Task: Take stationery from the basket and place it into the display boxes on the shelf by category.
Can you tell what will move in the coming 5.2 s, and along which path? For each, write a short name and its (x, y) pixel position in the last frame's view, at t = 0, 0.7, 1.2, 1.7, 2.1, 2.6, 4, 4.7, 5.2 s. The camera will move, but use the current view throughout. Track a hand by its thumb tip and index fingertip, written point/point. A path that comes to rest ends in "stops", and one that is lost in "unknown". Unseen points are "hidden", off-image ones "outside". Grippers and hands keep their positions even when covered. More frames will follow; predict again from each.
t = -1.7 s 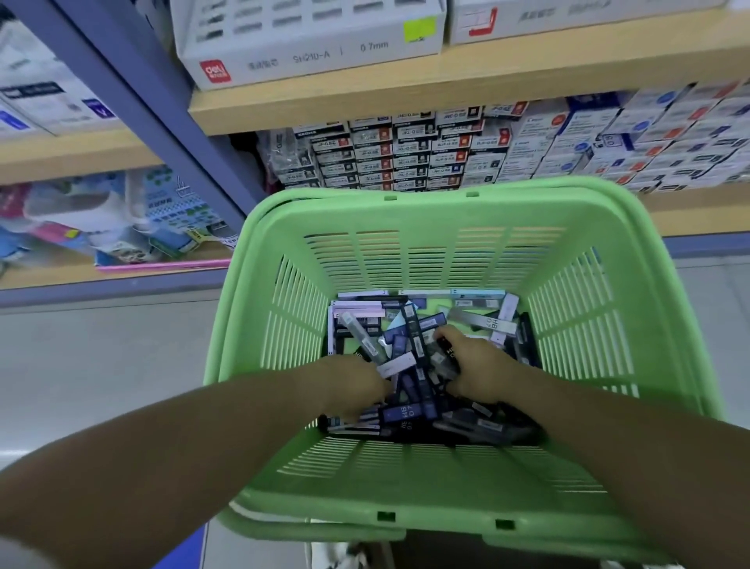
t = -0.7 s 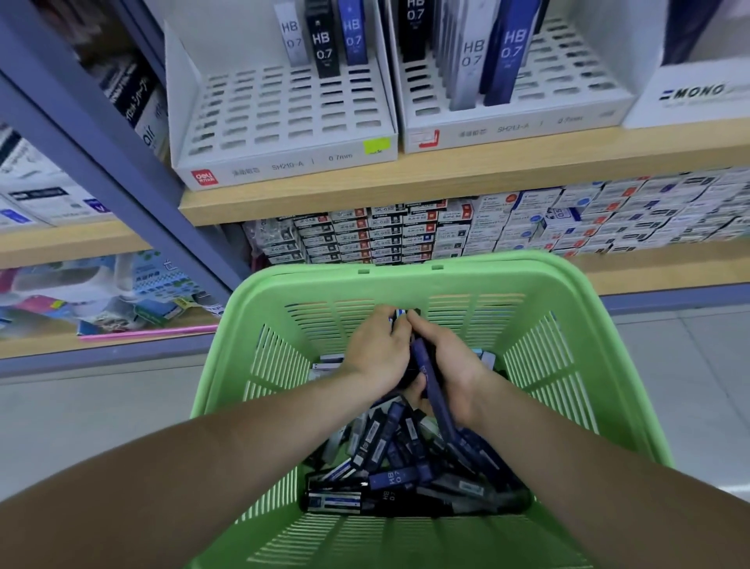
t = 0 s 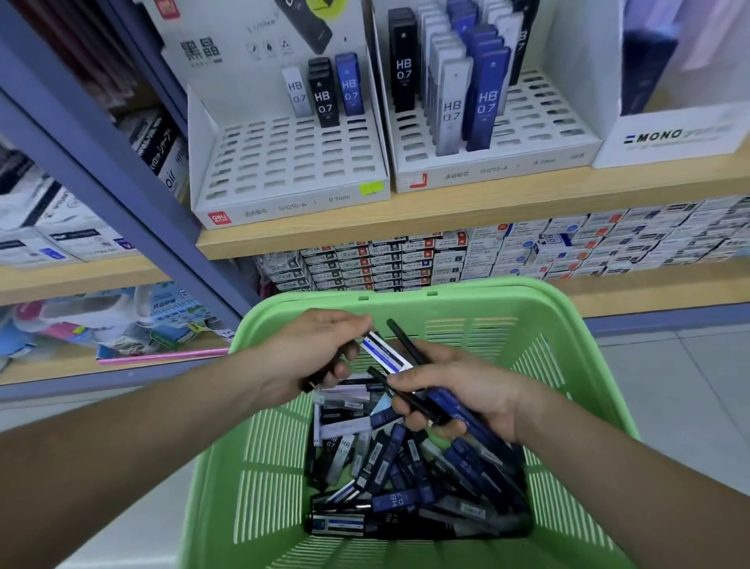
blue-white striped MONO lead case: (328, 366) (470, 160) outside outside outside (745, 30) hidden hidden hidden
blue-white striped MONO lead case: (389, 358) (571, 38) outside outside outside outside outside outside outside
blue-white striped MONO lead case: (404, 395) (561, 134) outside outside outside outside outside outside outside
blue HB 0.7 lead case: (471, 422) (673, 219) outside outside outside outside outside outside outside
black HB 0.7 lead case: (409, 345) (609, 50) outside outside outside outside outside outside outside
left hand: (375, 323)/(374, 335) (493, 146)/(480, 120) outside outside (740, 9)/outside outside outside (729, 33)/(722, 14) outside
right hand: (385, 386)/(381, 366) (543, 106)/(521, 142) outside outside outside outside outside outside outside

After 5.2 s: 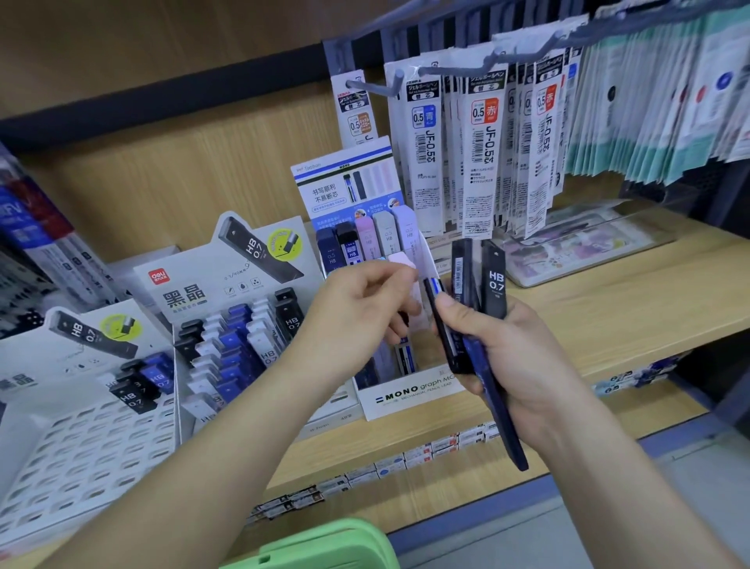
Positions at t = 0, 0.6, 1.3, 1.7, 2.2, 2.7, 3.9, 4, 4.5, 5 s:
blue-white striped MONO lead case: (444, 323) (414, 313) (400, 336) (391, 335) (402, 346) (402, 342) (383, 352) (380, 353) hidden hidden
blue-white striped MONO lead case: (463, 282) (446, 277) (424, 287) (489, 282) (480, 295) (442, 287) (334, 372) (328, 344) (404, 346) (403, 356)
blue HB 0.7 lead case: (496, 399) (488, 398) (466, 404) (503, 385) (499, 389) (496, 400) (430, 447) (459, 428) (507, 381) (493, 382)
black HB 0.7 lead case: hidden (469, 282) (447, 289) (512, 285) (503, 286) (466, 289) (366, 340) (409, 325) (516, 299) (510, 303)
black HB 0.7 lead case: (495, 282) (498, 280) (476, 283) (538, 285) (528, 286) (498, 277) (389, 317) (433, 293) (555, 288) (550, 295)
left hand: (412, 273)/(423, 281) (392, 295)/(393, 268) (411, 359)/(411, 281) (395, 310)/(406, 294) (412, 327)/(413, 315) (415, 328)/(403, 305) (357, 375)/(349, 296) (344, 331)/(332, 281) (417, 332)/(420, 313) (409, 338)/(412, 320)
right hand: (432, 298)/(434, 312) (433, 297)/(439, 308) (411, 306)/(406, 308) (471, 295)/(476, 299) (464, 296)/(468, 305) (436, 294)/(434, 303) (341, 339)/(365, 367) (395, 293)/(388, 327) (521, 264)/(492, 292) (516, 270)/(487, 296)

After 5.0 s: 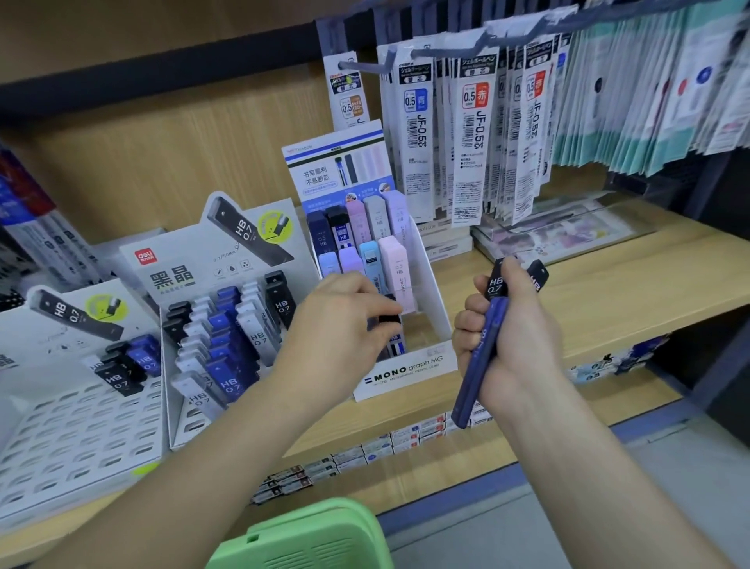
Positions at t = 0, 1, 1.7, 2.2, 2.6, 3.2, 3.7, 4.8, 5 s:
blue-white striped MONO lead case: (393, 337) (391, 319) stops
blue HB 0.7 lead case: (479, 361) (206, 323) (95, 354) (173, 293) (297, 281) (302, 288) hidden (301, 290) (301, 290)
black HB 0.7 lead case: (497, 285) (284, 357) (266, 383) (341, 338) (384, 324) (373, 325) (321, 346) (273, 305) (278, 313)
light grey HB 0.7 lead case: hidden hidden hidden hidden (386, 284) (379, 288) (341, 311) (346, 330) (347, 330)
black HB 0.7 lead case: (536, 277) (284, 330) (246, 346) (353, 307) (406, 290) (400, 286) (361, 300) (358, 315) (361, 313)
left hand: (399, 319)/(402, 302) (222, 328)/(171, 284) (48, 318)/(45, 303) (137, 275)/(134, 244) (289, 255)/(305, 248) (294, 262)/(299, 267) (286, 320)/(297, 284) (263, 287)/(267, 270) (264, 290)/(269, 276)
right hand: (503, 252)/(475, 278) (224, 368)/(237, 380) (202, 385)/(208, 390) (300, 330)/(301, 336) (352, 304)/(340, 309) (341, 307)/(328, 309) (301, 324)/(296, 332) (313, 321)/(319, 335) (320, 323)/(322, 333)

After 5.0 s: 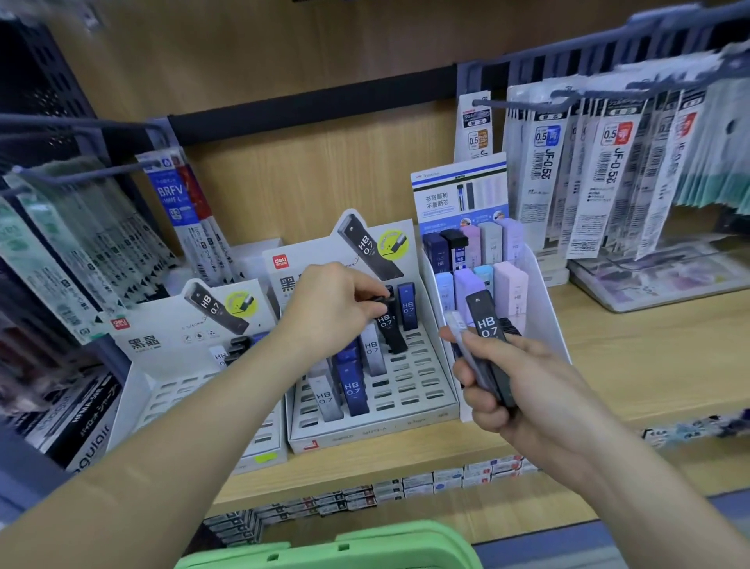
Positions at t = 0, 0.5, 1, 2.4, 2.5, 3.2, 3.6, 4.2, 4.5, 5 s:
light grey HB 0.7 lead case: (466, 348) (462, 360) (454, 363) (375, 358) stops
black HB 0.7 lead case: (490, 332) (482, 332) (466, 337) (461, 353) (453, 355) (275, 340) (293, 356) (306, 351) stops
left hand: (384, 302)/(388, 289) (395, 305)/(394, 297) (420, 328)/(425, 306) (376, 320)/(382, 328) (384, 300)/(388, 320) (262, 318)/(257, 306) (281, 329)/(280, 315) (292, 333)/(297, 320) (266, 342)/(294, 319) outside
right hand: (453, 338)/(441, 348) (449, 353)/(442, 346) (442, 340)/(415, 348) (454, 324)/(414, 343) (448, 326)/(408, 349) (382, 424)/(373, 413) (370, 439)/(367, 418) (371, 431)/(364, 409) (386, 416)/(371, 401) outside

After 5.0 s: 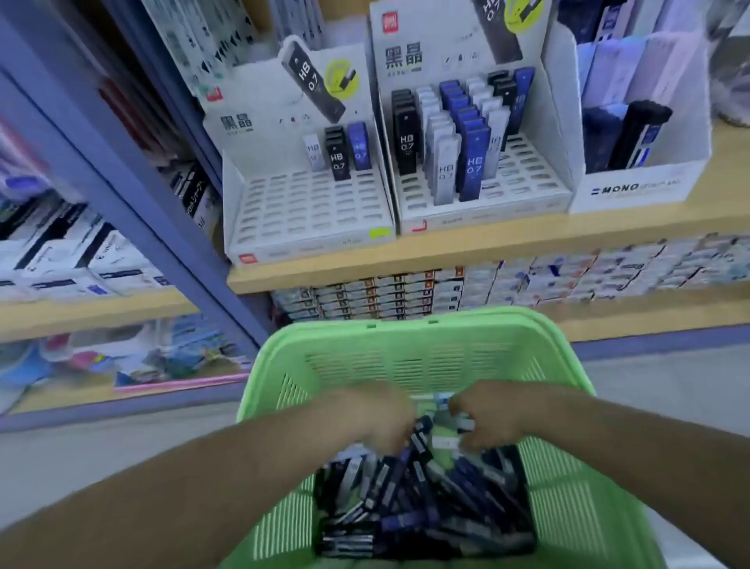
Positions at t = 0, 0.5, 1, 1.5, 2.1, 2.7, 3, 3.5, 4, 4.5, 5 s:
blue-white striped MONO lead case: hidden hidden hidden hidden (365, 413) (380, 222) (526, 90) (640, 36) outside outside (700, 78)
light grey HB 0.7 lead case: hidden hidden hidden hidden hidden hidden hidden (609, 105) outside outside outside
black lead case with barcode: hidden hidden hidden hidden (415, 428) (422, 250) (554, 154) (648, 112) outside outside outside
bunch of grey and blue lead cases: hidden hidden (443, 470) (452, 453) (442, 468) (456, 282) (590, 165) (680, 137) outside outside outside
left hand: (400, 430)/(385, 429) (389, 537)/(411, 454) (405, 531)/(409, 472) (419, 456)/(408, 467) (394, 390)/(397, 381) (399, 166)/(368, 178) (514, 101)/(533, 73) (630, 20)/(629, 15) outside outside (716, 39)/(741, 14)
right hand: (463, 447)/(461, 419) (484, 552)/(435, 450) (453, 495)/(455, 475) (402, 423)/(437, 426) (395, 440)/(398, 440) (381, 248)/(394, 231) (514, 122)/(525, 103) (597, 112)/(625, 79) outside outside outside

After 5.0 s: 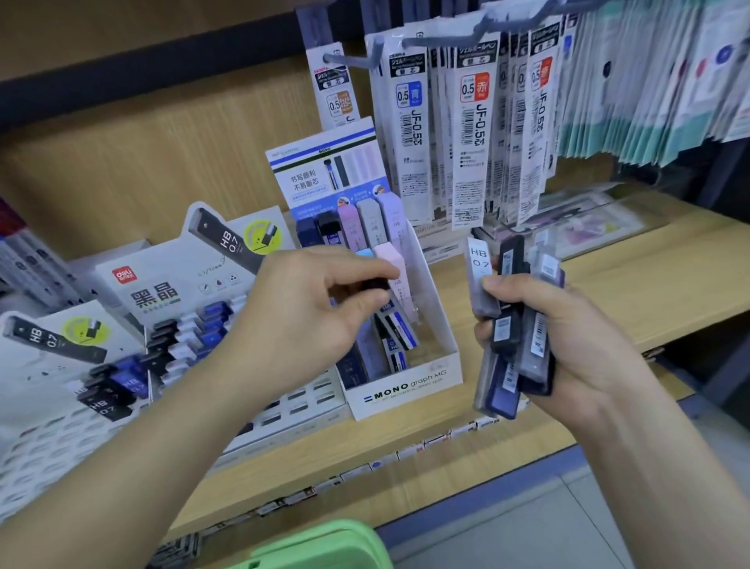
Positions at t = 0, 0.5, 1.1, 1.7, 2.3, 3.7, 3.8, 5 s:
blue-white striped MONO lead case: (393, 317) (394, 347) stops
light grey HB 0.7 lead case: (482, 276) (466, 289) (431, 304) (342, 268) (259, 329) (6, 422) (26, 419) outside
black lead case with barcode: (509, 294) (493, 306) (463, 316) (477, 309) (382, 356) (22, 557) (9, 563) (24, 521)
bunch of grey and blue lead cases: (530, 334) (516, 342) (491, 349) (497, 355) (427, 380) outside outside (99, 557)
left hand: (385, 290)/(399, 267) (386, 335)/(398, 317) (406, 292)/(413, 260) (319, 249)/(320, 233) (243, 292)/(251, 277) (5, 406)/(14, 385) (22, 402)/(32, 379) (34, 567)/outside
right hand: (471, 288)/(481, 279) (457, 297)/(465, 283) (426, 317)/(419, 285) (458, 271)/(445, 283) (361, 349)/(360, 327) outside/(25, 499) outside/(16, 500) (11, 499)/(76, 472)

